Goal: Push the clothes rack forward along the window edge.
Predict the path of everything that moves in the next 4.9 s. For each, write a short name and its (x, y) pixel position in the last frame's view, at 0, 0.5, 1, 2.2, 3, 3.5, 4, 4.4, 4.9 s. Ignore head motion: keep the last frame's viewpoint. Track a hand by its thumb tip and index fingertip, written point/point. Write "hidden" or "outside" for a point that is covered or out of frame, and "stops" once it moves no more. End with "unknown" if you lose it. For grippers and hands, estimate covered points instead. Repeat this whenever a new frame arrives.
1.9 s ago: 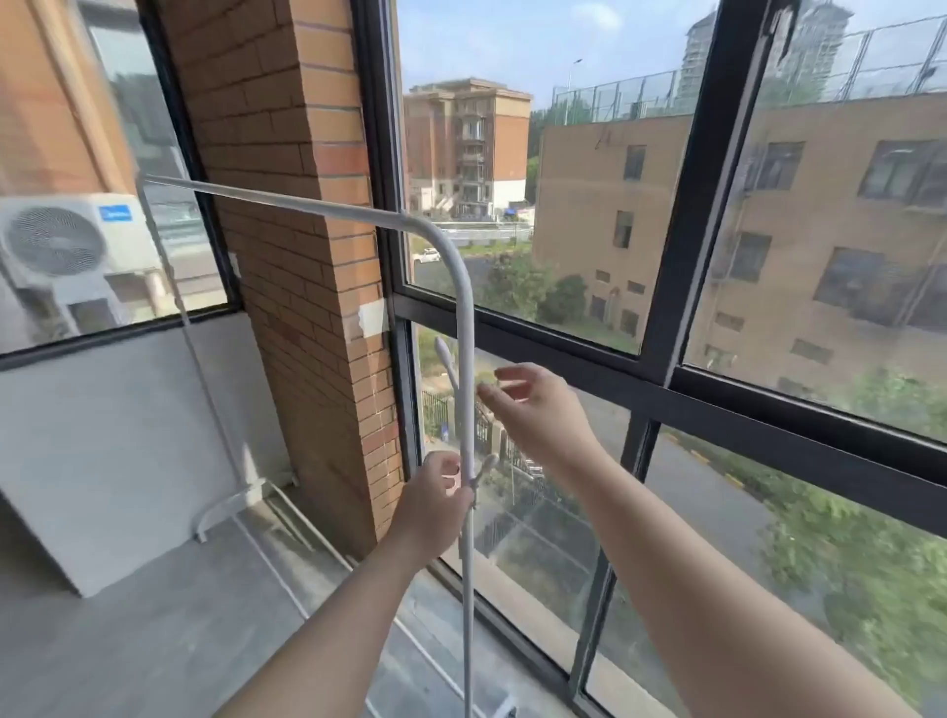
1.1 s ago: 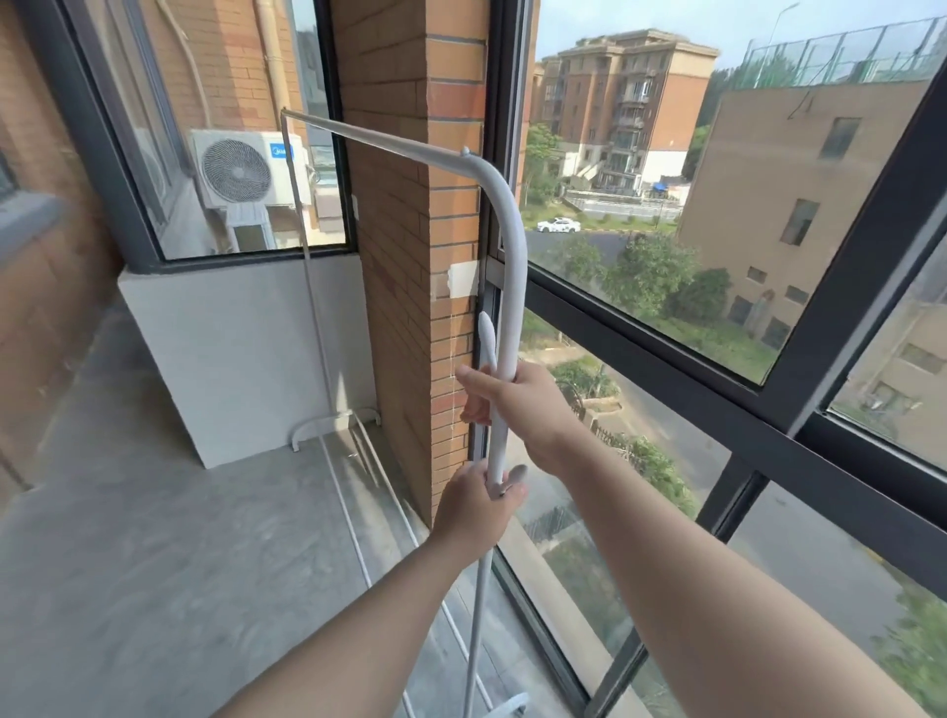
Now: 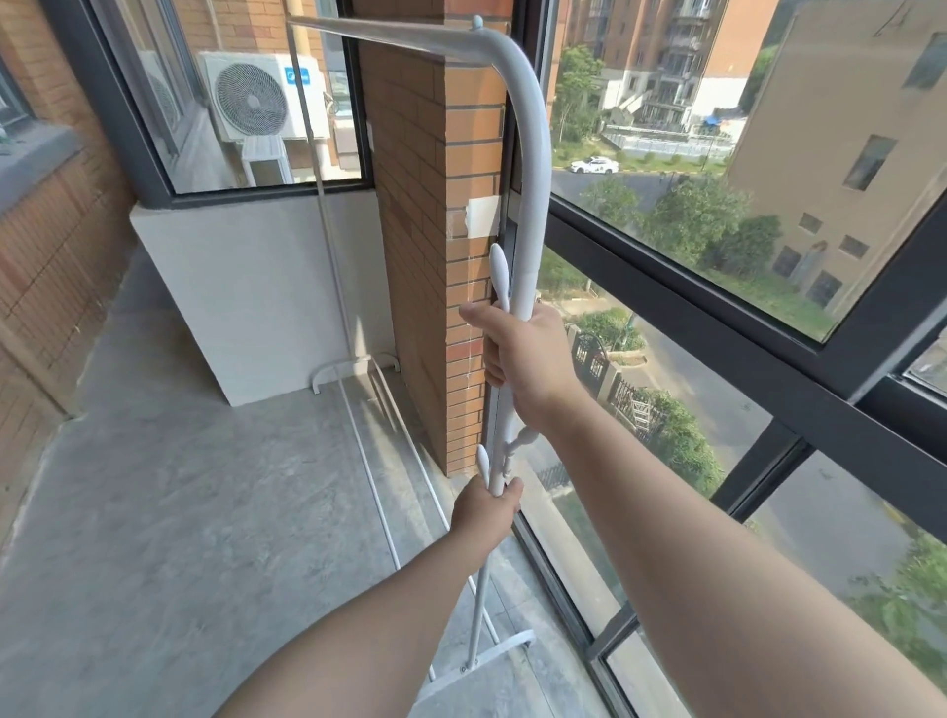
white metal clothes rack: (499, 415) (497, 416) (497, 438) (516, 512) outside outside hidden hidden hidden
left hand: (516, 477)/(508, 492) (511, 479)/(506, 491) (514, 503)/(508, 499) (520, 584)/(512, 570) outside outside outside unknown
right hand: (464, 311)/(486, 323) (464, 315)/(482, 317) (462, 311)/(507, 344) (494, 383)/(562, 429) outside unknown

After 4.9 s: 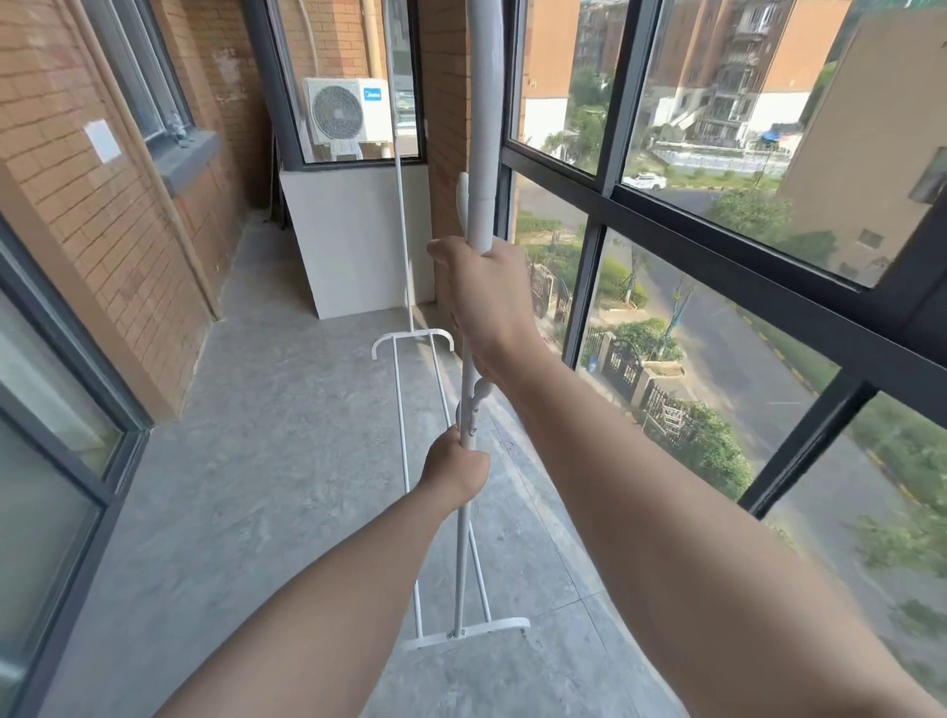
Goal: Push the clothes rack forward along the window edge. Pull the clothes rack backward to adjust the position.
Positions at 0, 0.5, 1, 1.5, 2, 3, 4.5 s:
white metal clothes rack: (469, 378) (507, 451) (564, 524) (592, 559) (638, 623) (595, 686) (595, 686)
left hand: (478, 456)/(477, 452) (515, 538)/(513, 524) (557, 623)/(553, 597) (594, 673)/(581, 638) outside outside (280, 241)/(285, 250)
right hand: (439, 249)/(472, 266) (471, 331)/(491, 355) (568, 427)/(596, 436) (626, 485)/(660, 516) (686, 575)/(747, 645) (686, 693)/(764, 716) (344, 219)/(348, 223)

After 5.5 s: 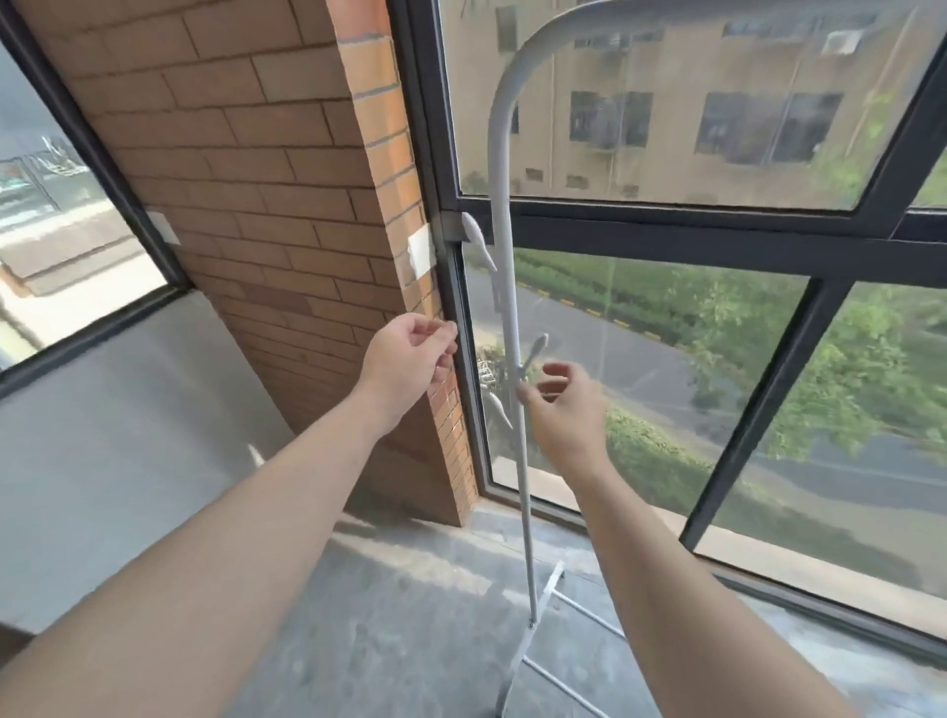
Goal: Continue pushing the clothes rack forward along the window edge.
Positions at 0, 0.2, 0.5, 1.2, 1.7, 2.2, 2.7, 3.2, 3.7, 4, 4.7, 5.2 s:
white metal clothes rack: (515, 378) (507, 345) (505, 333) (499, 337) (498, 336) (491, 339) (498, 346) (493, 346) (487, 345) (486, 348) (501, 349) (540, 362)
left hand: (449, 327)/(448, 336) (490, 283)/(476, 273) (514, 286)/(536, 277) (528, 296)/(498, 287) (514, 296)/(502, 283) (537, 273)/(493, 285) (519, 252)/(516, 290) (507, 245)/(499, 285) (514, 243)/(480, 272) (513, 247)/(477, 276) (530, 238)/(512, 281) (589, 236)/(548, 274)
right hand: (520, 380)/(539, 369) (484, 363)/(515, 352) (486, 359)/(525, 354) (509, 348)/(505, 367) (523, 352)/(506, 368) (515, 365)/(504, 372) (539, 385)/(507, 375) (540, 392)/(509, 381) (539, 391)/(505, 382) (539, 393)/(505, 387) (545, 391)/(517, 387) (597, 411)/(558, 403)

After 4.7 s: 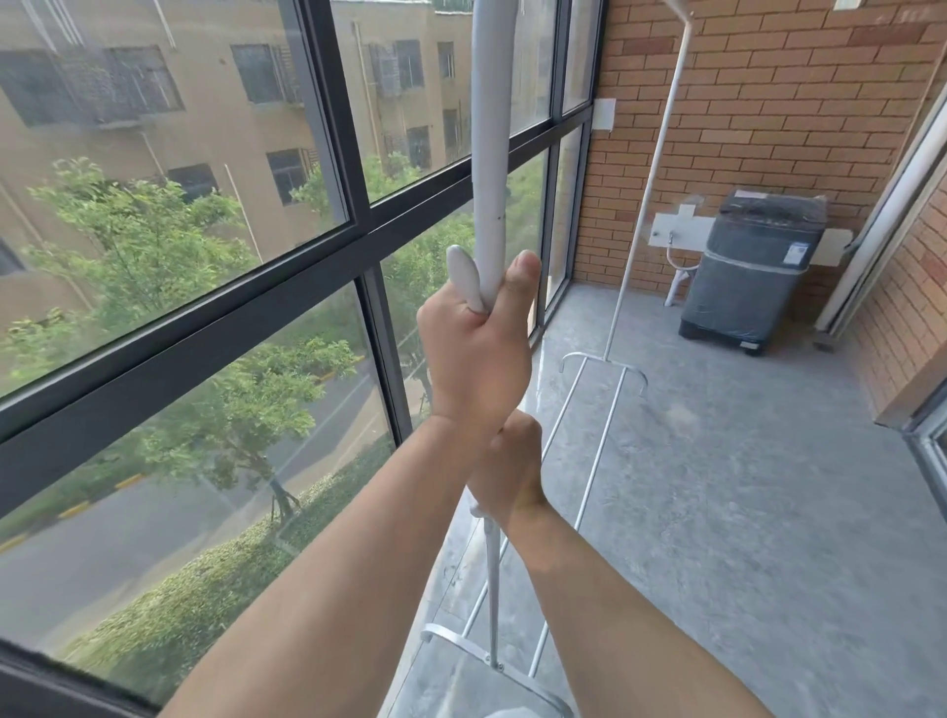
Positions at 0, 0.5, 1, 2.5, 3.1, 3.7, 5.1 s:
white metal clothes rack: (493, 419) (539, 375) (555, 313) (601, 192) (596, 172) (607, 157) (596, 151)
left hand: (522, 261)/(509, 323) (576, 217)/(568, 270) (593, 169)/(582, 220) (623, 105)/(616, 133) (615, 101)/(604, 129) (623, 94)/(622, 110) (609, 95)/(605, 110)
right hand: (480, 437)/(494, 448) (519, 396)/(538, 404) (536, 345)/(549, 346) (585, 226)/(595, 222) (583, 200)/(592, 194) (593, 184)/(604, 177) (584, 176)/(592, 171)

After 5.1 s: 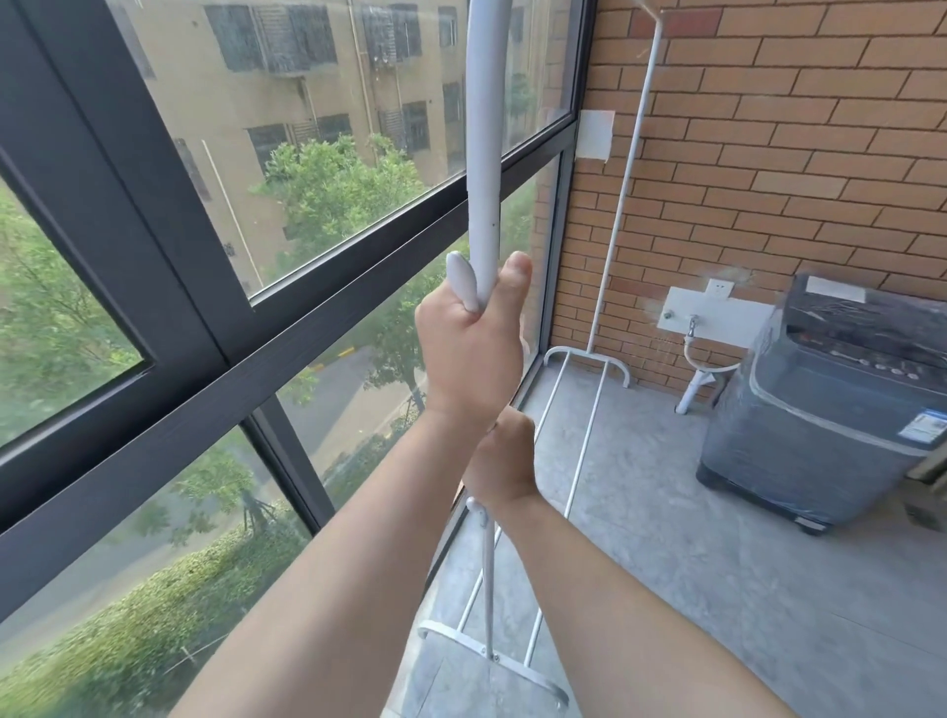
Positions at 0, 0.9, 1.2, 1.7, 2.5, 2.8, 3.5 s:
white metal clothes rack: (487, 419) (448, 419) (433, 421) (426, 413) stops
left hand: (520, 256)/(500, 323) (466, 284)/(448, 341) (450, 293)/(435, 346) (440, 288)/(426, 339) (445, 305)/(429, 352) (445, 304)/(433, 349) (451, 311)/(434, 343)
right hand: (475, 429)/(490, 438) (438, 427)/(442, 436) (428, 433)/(433, 445) (420, 424)/(422, 436) (420, 432)/(423, 443) (417, 433)/(416, 447) (445, 468)/(455, 443)

